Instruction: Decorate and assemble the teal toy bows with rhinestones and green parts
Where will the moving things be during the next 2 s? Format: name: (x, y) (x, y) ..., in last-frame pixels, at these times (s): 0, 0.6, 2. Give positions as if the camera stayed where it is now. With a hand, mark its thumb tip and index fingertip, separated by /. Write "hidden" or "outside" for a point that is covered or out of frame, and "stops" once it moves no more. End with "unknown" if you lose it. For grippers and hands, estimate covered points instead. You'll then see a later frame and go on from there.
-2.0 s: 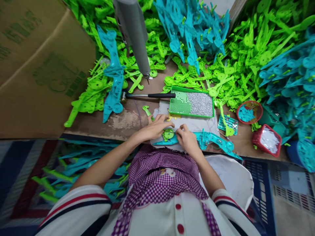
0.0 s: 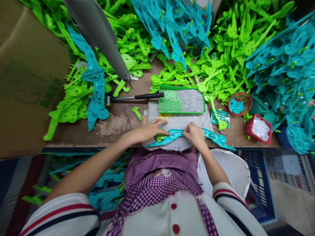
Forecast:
green plastic lever part: (160, 137) (150, 129) (144, 122)
left hand: (155, 133)/(169, 134) (136, 131)/(135, 124) (145, 124)/(140, 119)
right hand: (186, 131)/(187, 132) (159, 133)/(158, 132) (155, 135)/(149, 128)

